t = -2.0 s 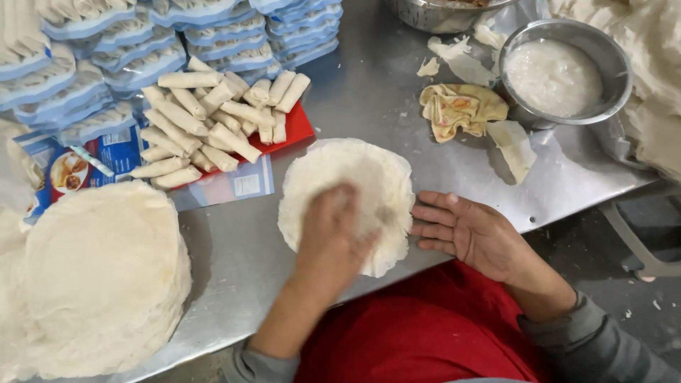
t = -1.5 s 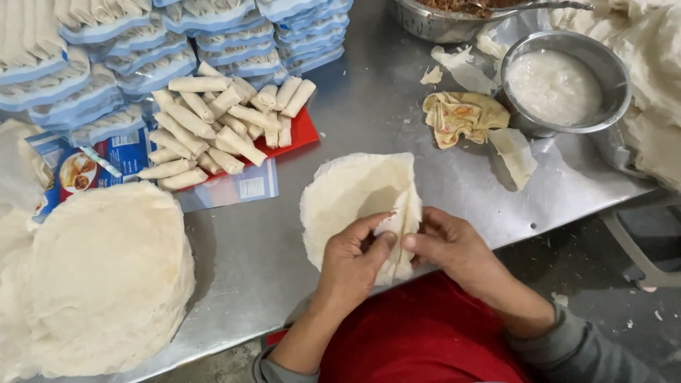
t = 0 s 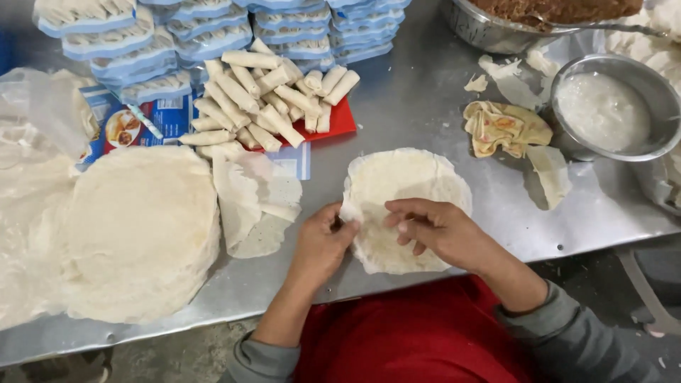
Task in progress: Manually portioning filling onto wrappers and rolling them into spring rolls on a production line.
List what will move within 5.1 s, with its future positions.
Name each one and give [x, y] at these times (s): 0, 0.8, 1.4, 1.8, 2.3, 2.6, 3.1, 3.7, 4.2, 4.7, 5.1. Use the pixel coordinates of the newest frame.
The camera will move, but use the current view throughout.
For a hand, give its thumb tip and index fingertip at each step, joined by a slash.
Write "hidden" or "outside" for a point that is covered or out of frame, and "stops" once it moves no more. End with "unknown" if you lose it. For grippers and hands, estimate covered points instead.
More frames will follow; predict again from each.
thin pale spring roll wrapper: [406, 211] [414, 213] [403, 231] [397, 249] [462, 198] [480, 193] [399, 202] [395, 219] [392, 237] [387, 247] [423, 204]
thin round spring roll wrapper: hidden hidden hidden hidden hidden hidden hidden hidden hidden [368, 248] [364, 215]
creased pale spring roll wrapper: hidden hidden hidden [362, 259] [327, 210] [243, 212] stops
left hand: [362, 222]/[354, 207] [378, 230]/[379, 217] [370, 226]/[376, 215] [365, 222]/[366, 205] [263, 194]/[265, 182] [349, 216]/[319, 178] [363, 230]/[358, 223] [366, 246]/[372, 228] [349, 234]/[356, 214] [342, 227]/[349, 214] [320, 206]/[323, 204]
right hand: [400, 228]/[389, 209] [389, 227]/[390, 204] [400, 233]/[398, 213] [395, 223]/[384, 211] [488, 174]/[473, 160] [480, 175]/[470, 180] [374, 237]/[375, 219] [391, 222]/[388, 209] [400, 228]/[393, 216] [396, 222]/[388, 216] [428, 176]/[419, 180]

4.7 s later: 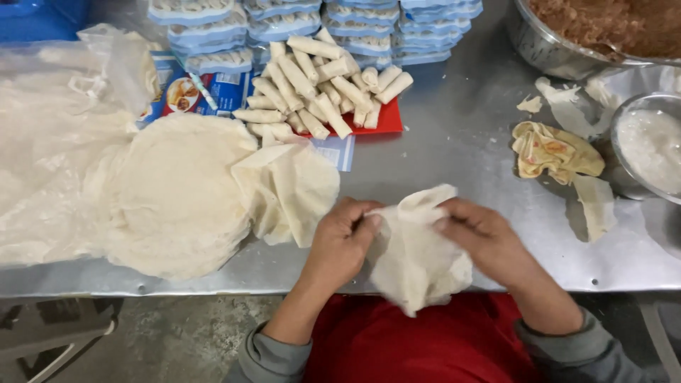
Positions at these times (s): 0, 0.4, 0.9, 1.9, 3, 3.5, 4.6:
thin pale spring roll wrapper: [424, 247] [465, 211] [558, 120] [446, 206] stops
thin round spring roll wrapper: [396, 247] [398, 213] [288, 187] stops
metal fork: [647, 60] [647, 60] [647, 60] [647, 60] [680, 14] outside [565, 206]
left hand: [382, 220]/[389, 209] [364, 196]/[366, 194] [286, 155]/[251, 127] [450, 295]/[450, 260] [440, 293]/[434, 254] [443, 294]/[438, 257] [461, 254]/[453, 189]
right hand: [434, 224]/[425, 218] [476, 184]/[463, 187] [563, 162]/[547, 121] [634, 117]/[644, 132] [666, 76]/[670, 59] outside [540, 215]/[509, 210]

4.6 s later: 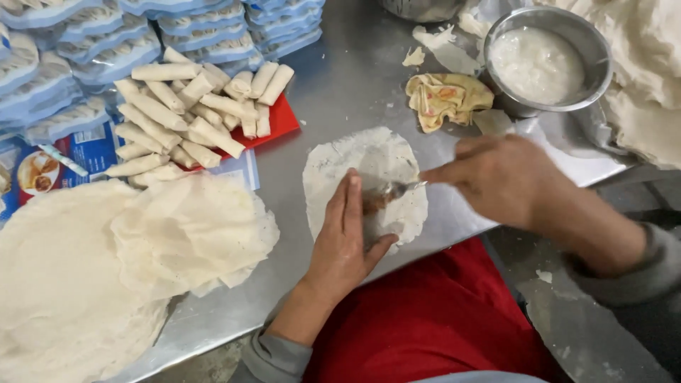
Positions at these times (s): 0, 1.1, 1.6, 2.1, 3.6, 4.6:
thin pale spring roll wrapper: [365, 189] [365, 189] [365, 189] [365, 189] [363, 172] [351, 205]
metal fork: [417, 184] [431, 181] hidden hidden hidden hidden
left hand: [394, 232]/[356, 176] [378, 242]/[341, 196] [412, 233]/[387, 186] [419, 242]/[392, 189] [343, 220]/[339, 199] [338, 250]/[331, 229]
right hand: [449, 170]/[424, 173] [465, 158]/[441, 172] [530, 34]/[514, 32] [503, 26]/outside [410, 208]/[405, 196] [388, 251]/[377, 225]

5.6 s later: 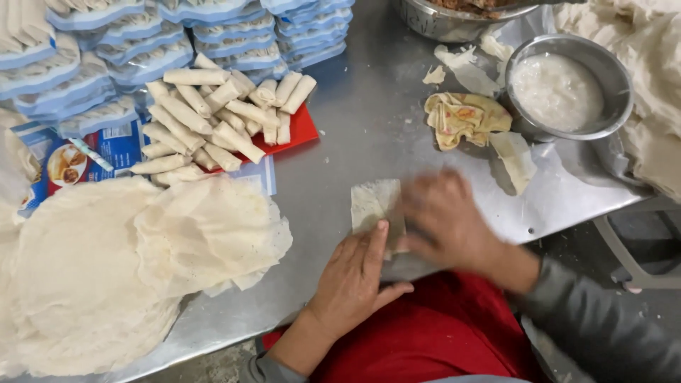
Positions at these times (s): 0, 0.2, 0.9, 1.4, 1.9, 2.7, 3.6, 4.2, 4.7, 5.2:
thin pale spring roll wrapper: [378, 216] [376, 216] [377, 199] [382, 183] [375, 199] [258, 117] stops
thin round spring roll wrapper: [213, 234] [213, 234] [213, 234] [213, 234] [213, 234] [203, 230] [385, 149] [380, 206] stops
metal fork: [532, 3] [532, 3] [532, 3] [532, 3] [532, 3] [532, 3] [532, 3] [532, 3] [532, 3] [514, 6]
left hand: [415, 289]/[381, 226] [378, 265]/[379, 256] [371, 208]/[362, 197] [369, 190]/[371, 177] [350, 200]/[354, 188] [257, 241]/[256, 228] [345, 201]/[355, 186] [374, 266]/[358, 239] [368, 261]/[358, 234] [374, 264]/[356, 237]
right hand: [397, 241]/[397, 211] [391, 243]/[389, 238] [387, 210]/[394, 205] [391, 188]/[384, 176] [397, 207]/[383, 180] [397, 214]/[393, 196] [466, 147]/[440, 152] [528, 100]/[538, 101] [362, 243]/[334, 189] [544, 13]/[547, 12]

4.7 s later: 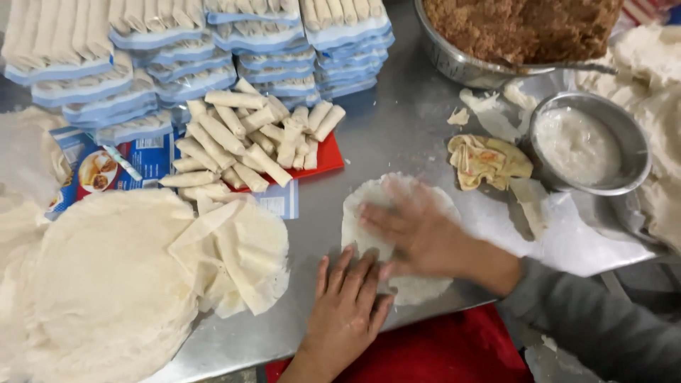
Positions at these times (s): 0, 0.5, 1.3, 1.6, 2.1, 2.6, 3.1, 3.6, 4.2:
metal fork: [564, 67] [545, 63] [554, 57] [520, 159] [460, 250] [478, 240] [446, 242] [499, 189] [593, 95]
left hand: [389, 295]/[380, 266] [394, 299]/[377, 269] [392, 294]/[378, 269] [388, 278]/[362, 239] [414, 272]/[395, 230] [411, 281]/[373, 229] [410, 282]/[381, 225] [367, 304]/[374, 281] [393, 290]/[388, 271]
right hand: [383, 276]/[362, 221] [572, 73]/[574, 72] [574, 56]/[547, 56] [550, 169]/[523, 164] [511, 237]/[461, 236] [505, 221]/[477, 223] [467, 236]/[454, 235] [576, 100]/[549, 94] [439, 215]/[422, 218]

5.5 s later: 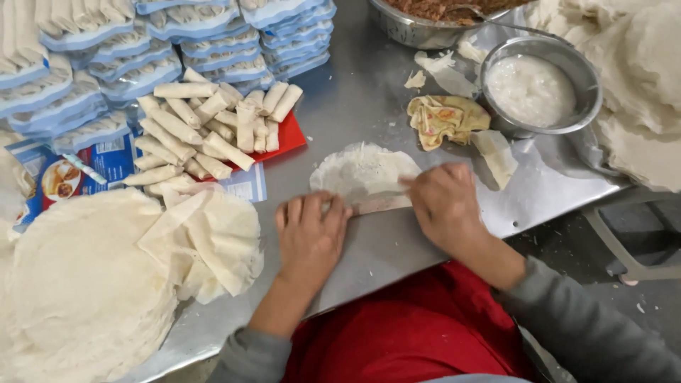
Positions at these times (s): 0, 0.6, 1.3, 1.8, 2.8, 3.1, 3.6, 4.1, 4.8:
thin round spring roll wrapper: [368, 183] [366, 210] [358, 213] [358, 222] [365, 203] [363, 195] [360, 157] [206, 87] [204, 127]
creased pale spring roll wrapper: [204, 242] [204, 242] [204, 242] [204, 242] [204, 242] [204, 242] [204, 242] [204, 242] [298, 279]
left hand: [349, 211]/[340, 200] [319, 245]/[332, 229] [360, 260]/[374, 236] [376, 262]/[375, 238] [361, 204]/[353, 180] [361, 199]/[351, 185] [393, 181]/[369, 135] [252, 120]/[209, 87] [270, 269]/[285, 266]
right hand: [405, 190]/[406, 187] [436, 229]/[431, 236] [391, 259]/[378, 211] [351, 230]/[324, 188] [371, 195]/[381, 194] [367, 199]/[376, 195] [395, 167]/[394, 146] [387, 174]/[389, 152] [328, 270]/[308, 206]

